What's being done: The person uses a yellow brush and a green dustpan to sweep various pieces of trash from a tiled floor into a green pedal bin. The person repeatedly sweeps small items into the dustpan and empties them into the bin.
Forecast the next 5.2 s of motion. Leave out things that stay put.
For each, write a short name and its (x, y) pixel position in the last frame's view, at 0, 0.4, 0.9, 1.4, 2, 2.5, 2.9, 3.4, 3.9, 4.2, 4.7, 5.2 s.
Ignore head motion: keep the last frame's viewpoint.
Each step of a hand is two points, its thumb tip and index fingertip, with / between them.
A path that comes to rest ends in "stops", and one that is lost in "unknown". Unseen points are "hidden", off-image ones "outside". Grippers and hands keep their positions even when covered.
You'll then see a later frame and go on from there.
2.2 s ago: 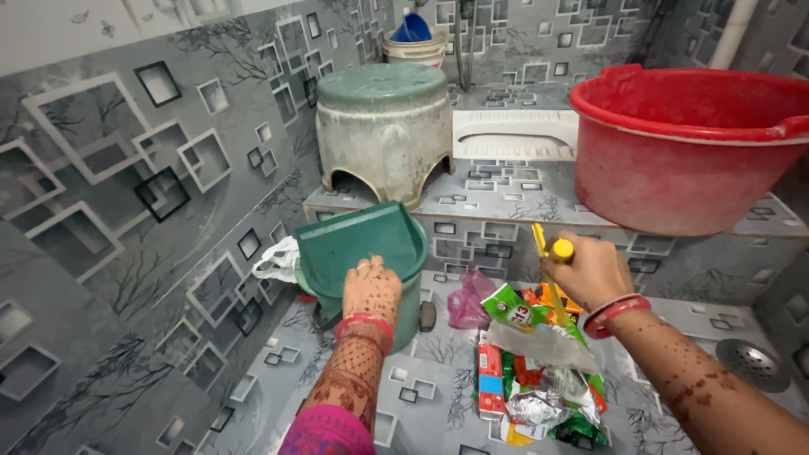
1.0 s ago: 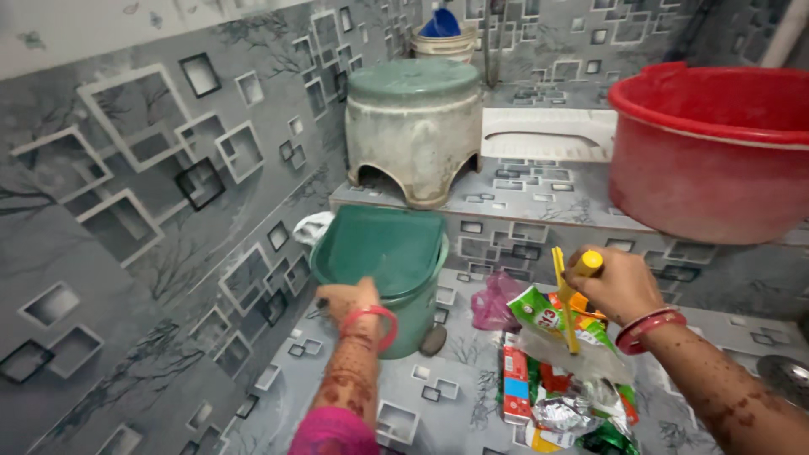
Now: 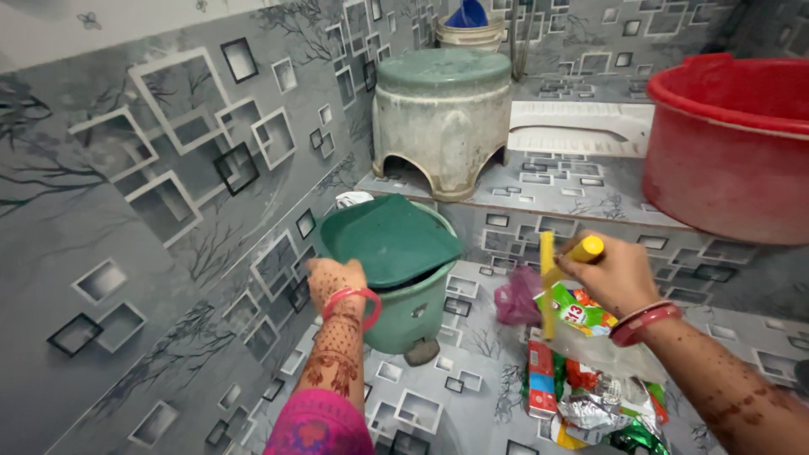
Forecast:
green dustpan: (386, 240) (427, 194) (531, 232) (518, 307) (517, 368) (519, 376) (524, 384) (526, 387) (522, 332) (527, 290) (487, 229) (355, 195)
yellow squeegee brush: (556, 276) (544, 360) (546, 396) (639, 324) (652, 352) (626, 364) (584, 354) (585, 361) (611, 309) (639, 269) (608, 207) (424, 172)
red and blue carton: (541, 377) (541, 377) (541, 377) (541, 377) (541, 377) (541, 377) (560, 378) (562, 376) (535, 326) (537, 288) (509, 226) (383, 195)
clear plastic bag: (604, 353) (604, 353) (604, 353) (604, 353) (604, 353) hidden hidden hidden (641, 330) (658, 293) (679, 226) (453, 178)
left hand: (351, 263)/(321, 269) (394, 225)/(365, 226) (470, 234)/(442, 216) (471, 279)/(459, 258) (495, 363)/(467, 334) (482, 367)/(460, 349) (490, 383)/(469, 363) (493, 388)/(470, 368) (471, 336)/(454, 318) (467, 296)/(449, 272) (430, 221)/(413, 206) (302, 197)/(284, 180)
right hand: (562, 262)/(566, 252) (575, 326)/(570, 326) (589, 359)/(578, 349) (674, 274)/(678, 273) (648, 319)/(652, 310) (604, 329)/(605, 318) (576, 320)/(576, 310) (565, 349)/(568, 338) (628, 266)/(628, 264) (702, 207)/(696, 208) (700, 103)/(700, 101) (458, 102)/(460, 101)

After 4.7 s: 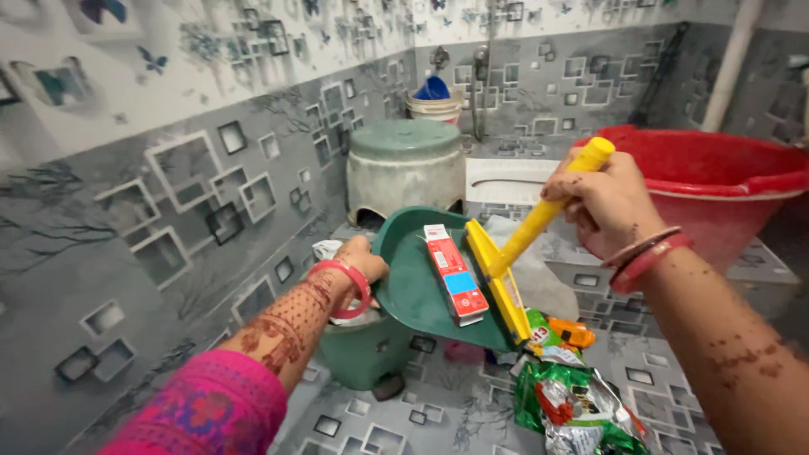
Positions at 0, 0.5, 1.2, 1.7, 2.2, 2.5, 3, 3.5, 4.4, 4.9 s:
green dustpan: (434, 278) (325, 251) (303, 259) (294, 257) (286, 257) (283, 258) (280, 246) (282, 250) (472, 312) (475, 418)
yellow squeegee brush: (506, 259) (372, 233) (358, 265) (378, 209) (374, 278) (335, 257) (339, 261) (355, 285) (554, 328) (657, 401)
red and blue carton: (455, 276) (351, 251) (348, 321) stops
clear plastic bag: (537, 272) (379, 238) (336, 240) (353, 269) (376, 308) stops
left hand: (386, 272)/(373, 260) (280, 252)/(266, 238) (282, 262)/(263, 239) (273, 262)/(253, 240) (267, 262)/(242, 241) (265, 262)/(242, 242) (256, 256)/(237, 236) (260, 256)/(241, 231) (427, 297)/(411, 288) (434, 394)/(423, 384)
right hand: (555, 187)/(555, 185) (395, 183)/(396, 182) (380, 253)/(380, 245) (406, 229)/(406, 218) (411, 262)/(406, 259) (385, 253)/(381, 253) (380, 296)/(383, 273) (393, 310)/(394, 291) (571, 284)/(572, 279) (649, 364)/(650, 348)

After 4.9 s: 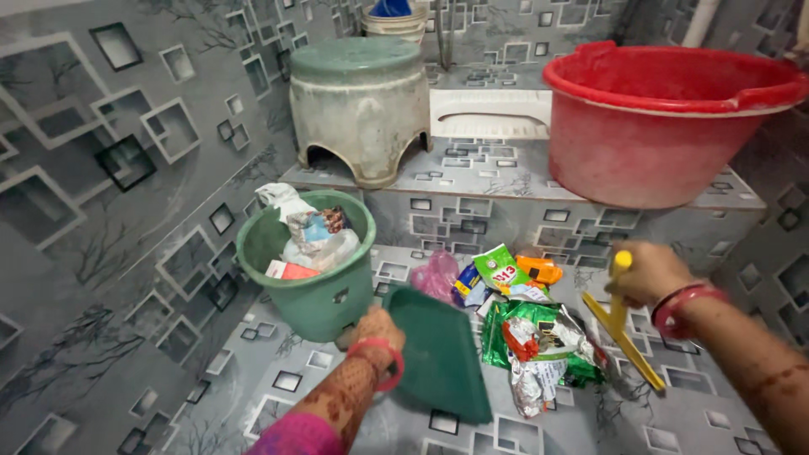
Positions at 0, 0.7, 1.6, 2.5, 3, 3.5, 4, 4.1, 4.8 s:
green dustpan: (436, 351) (440, 364) (445, 372) (384, 193) (245, 170) (201, 151) (172, 137) (165, 133) (133, 118)
yellow squeegee brush: (617, 322) (565, 319) (500, 336) (453, 150) (323, 155) (285, 148) (299, 217) (301, 206) (273, 195)
shiny green foil wrapper: (537, 335) (508, 331) (457, 363) (401, 194) (289, 184) (275, 239) stops
crumpled silver foil wrapper: (533, 373) (511, 369) (474, 378) (409, 208) (296, 196) (304, 253) stops
left hand: (393, 332)/(381, 322) (406, 359)/(382, 345) (410, 375)/(397, 365) (333, 186)/(317, 178) (185, 156)/(159, 143) (167, 171)/(152, 148) (131, 152)/(106, 132) (130, 147)/(99, 126) (88, 138)/(52, 109)
right hand: (612, 287)/(614, 271) (568, 291)/(574, 282) (508, 324)/(512, 310) (481, 100)/(490, 72) (359, 141)/(361, 123) (334, 151)/(338, 137) (344, 233)/(345, 222) (347, 215)/(346, 203) (316, 205)/(317, 188)

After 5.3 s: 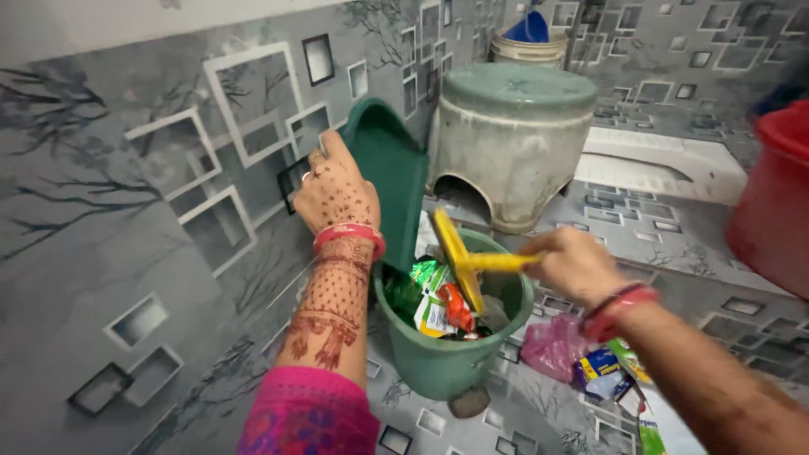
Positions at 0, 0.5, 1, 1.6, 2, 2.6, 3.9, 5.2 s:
green dustpan: (386, 179) (399, 185) (384, 164) (428, 201) (567, 279) (615, 376) outside outside
yellow squeegee brush: (473, 262) (452, 264) (471, 283) (515, 278) (683, 341) outside (733, 424) outside
green and white detergent packet: (664, 389) (664, 389) (664, 389) (664, 389) (664, 389) (664, 389) outside outside
green detergent packet: outside outside outside outside outside outside outside (628, 410)
left hand: (351, 178)/(330, 143) (365, 177)/(369, 148) (324, 166)/(314, 119) (372, 186)/(339, 134) (524, 246)/(498, 219) (578, 372)/(542, 343) outside/(505, 441) outside
right hand: (532, 269)/(521, 253) (518, 306)/(511, 282) (535, 319)/(531, 297) (606, 312)/(588, 291) (807, 343)/(788, 323) outside (744, 434)/(733, 416) outside/(734, 450)

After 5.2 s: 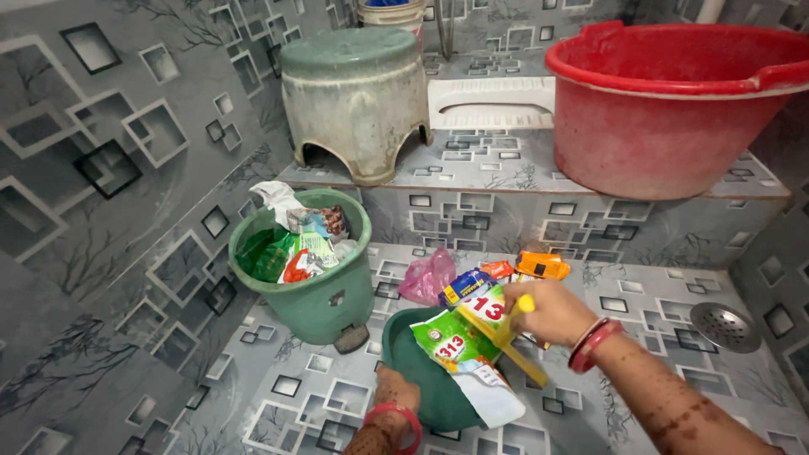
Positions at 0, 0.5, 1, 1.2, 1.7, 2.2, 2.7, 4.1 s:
green dustpan: (436, 369) (438, 369) (447, 348) (454, 297) (385, 186) (213, 187) (189, 158) (130, 124)
yellow squeegee brush: (506, 335) (487, 323) (496, 339) (513, 289) (471, 156) (237, 165) (285, 166) (262, 221)
green and white detergent packet: (463, 360) (459, 363) (464, 365) (471, 315) (432, 222) (286, 209) (287, 225) (324, 214)
green detergent packet: (488, 311) (478, 337) (497, 345) (512, 297) (458, 181) (298, 168) (252, 215) (285, 256)
left hand: (406, 387)/(383, 373) (408, 384)/(390, 374) (406, 345)/(387, 336) (413, 300)/(390, 291) (332, 208)/(320, 197) (147, 210)/(133, 204) (169, 192)/(149, 178) (102, 165)/(71, 138)
right hand: (519, 320)/(511, 311) (503, 338)/(486, 328) (492, 333)/(492, 319) (515, 280)/(517, 268) (498, 148)/(491, 125) (270, 188)/(267, 159) (306, 184)/(308, 157) (303, 234)/(306, 221)

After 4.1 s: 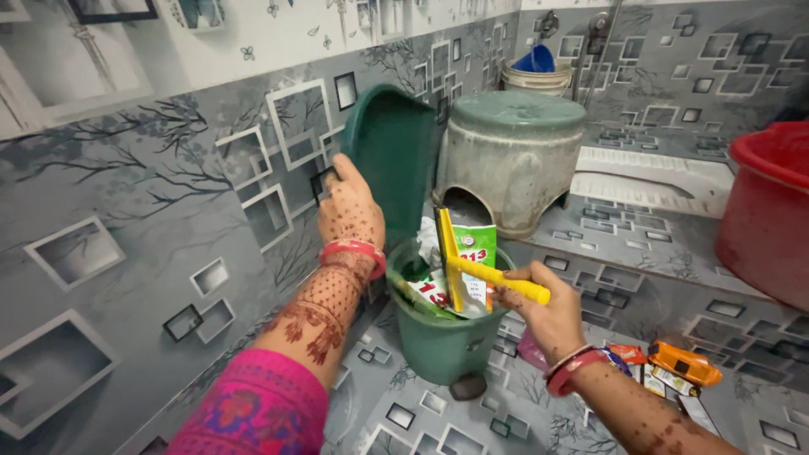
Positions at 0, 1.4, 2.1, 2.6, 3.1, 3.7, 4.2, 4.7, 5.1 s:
green dustpan: (387, 164) (387, 206) (413, 192) (566, 293) (528, 425) (542, 430) (536, 428) (542, 434) (547, 437)
yellow squeegee brush: (465, 265) (458, 272) (509, 249) (717, 336) (612, 332) (641, 358) (623, 377) (613, 393) (653, 387)
pink plastic bag: (533, 348) (533, 348) (533, 348) (533, 348) (533, 348) (598, 385) (583, 384) (585, 418) (534, 434)
blue and yellow wrapper: (616, 361) (616, 361) (616, 361) (616, 361) (616, 361) (673, 399) (676, 424) outside outside
left hand: (355, 194)/(343, 169) (356, 219)/(349, 202) (380, 204)/(372, 185) (522, 278)/(495, 260) (487, 408)/(467, 396) (493, 428)/(471, 407) (497, 438)/(474, 420) (498, 446)/(475, 427) (506, 453)/(482, 434)
right hand: (506, 286)/(507, 274) (495, 287)/(491, 265) (576, 291)/(572, 265) (772, 335)/(761, 321) (667, 366)/(639, 352) (709, 366)/(682, 353) (681, 397)/(657, 381) (657, 420)/(644, 406) (685, 386)/(675, 375)

